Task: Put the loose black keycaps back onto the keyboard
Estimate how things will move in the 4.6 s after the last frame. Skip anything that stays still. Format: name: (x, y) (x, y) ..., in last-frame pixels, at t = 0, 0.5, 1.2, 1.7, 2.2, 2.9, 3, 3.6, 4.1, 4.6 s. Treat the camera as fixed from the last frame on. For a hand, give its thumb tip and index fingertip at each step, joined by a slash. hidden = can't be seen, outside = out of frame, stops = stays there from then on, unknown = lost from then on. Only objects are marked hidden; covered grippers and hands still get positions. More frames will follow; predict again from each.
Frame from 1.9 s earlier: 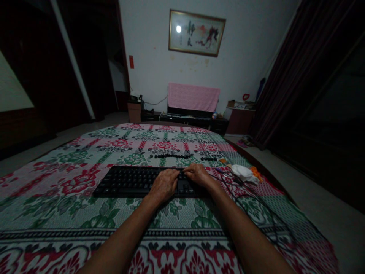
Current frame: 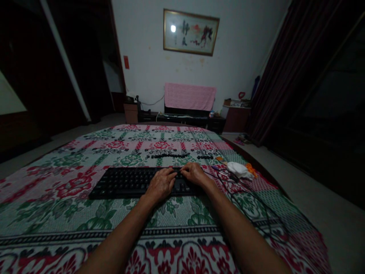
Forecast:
left hand: (174, 180)/(178, 174) (174, 179)/(178, 174) (176, 181)/(178, 174) (174, 181)/(178, 174) (171, 181)/(176, 175) (178, 174)/(178, 173) stops
right hand: (183, 171)/(179, 172) (183, 170)/(179, 172) (189, 165)/(187, 165) (189, 167)/(186, 167) (187, 168)/(185, 168) (187, 167)/(185, 168) (187, 167)/(185, 169) (187, 166)/(185, 168) (200, 158)/(197, 156) (197, 157)/(195, 156)

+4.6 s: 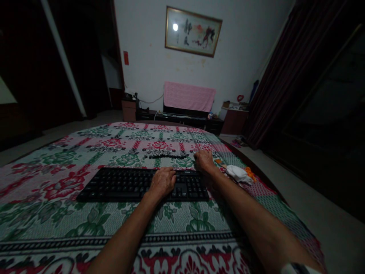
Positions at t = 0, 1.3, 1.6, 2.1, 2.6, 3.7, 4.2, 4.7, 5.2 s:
black keycap: (195, 157) (181, 172) stops
right hand: (197, 159)/(195, 158) (185, 174)/(180, 174) (184, 173)/(180, 174) (185, 173)/(180, 173) (186, 176)/(180, 174) (186, 176)/(182, 175) (187, 174)/(184, 173) (186, 177)/(182, 176) (186, 176)/(181, 177)

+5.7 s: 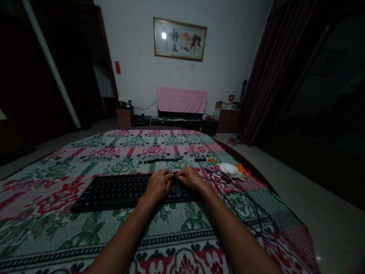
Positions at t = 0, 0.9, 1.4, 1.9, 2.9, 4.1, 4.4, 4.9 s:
left hand: (170, 180)/(174, 176) (171, 182)/(177, 178) (171, 182)/(176, 179) (160, 189)/(163, 182) (158, 193)/(160, 184) stops
right hand: (179, 177)/(175, 177) (179, 177)/(175, 177) (180, 177)/(176, 179) (188, 177)/(182, 175) (173, 187)/(169, 179) (168, 189)/(166, 183) stops

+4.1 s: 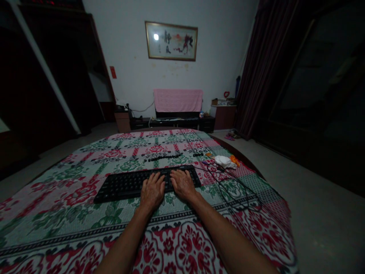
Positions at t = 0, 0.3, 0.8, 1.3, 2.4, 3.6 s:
left hand: (163, 183)/(165, 176) (163, 183)/(165, 176) (164, 183)/(165, 176) (163, 182)/(165, 176) (162, 182)/(164, 175) (173, 176)/(173, 171)
right hand: (172, 179)/(169, 175) (172, 179)/(170, 175) (172, 180)/(170, 175) (188, 170)/(185, 166) (187, 171)/(183, 169) (185, 173)/(183, 174)

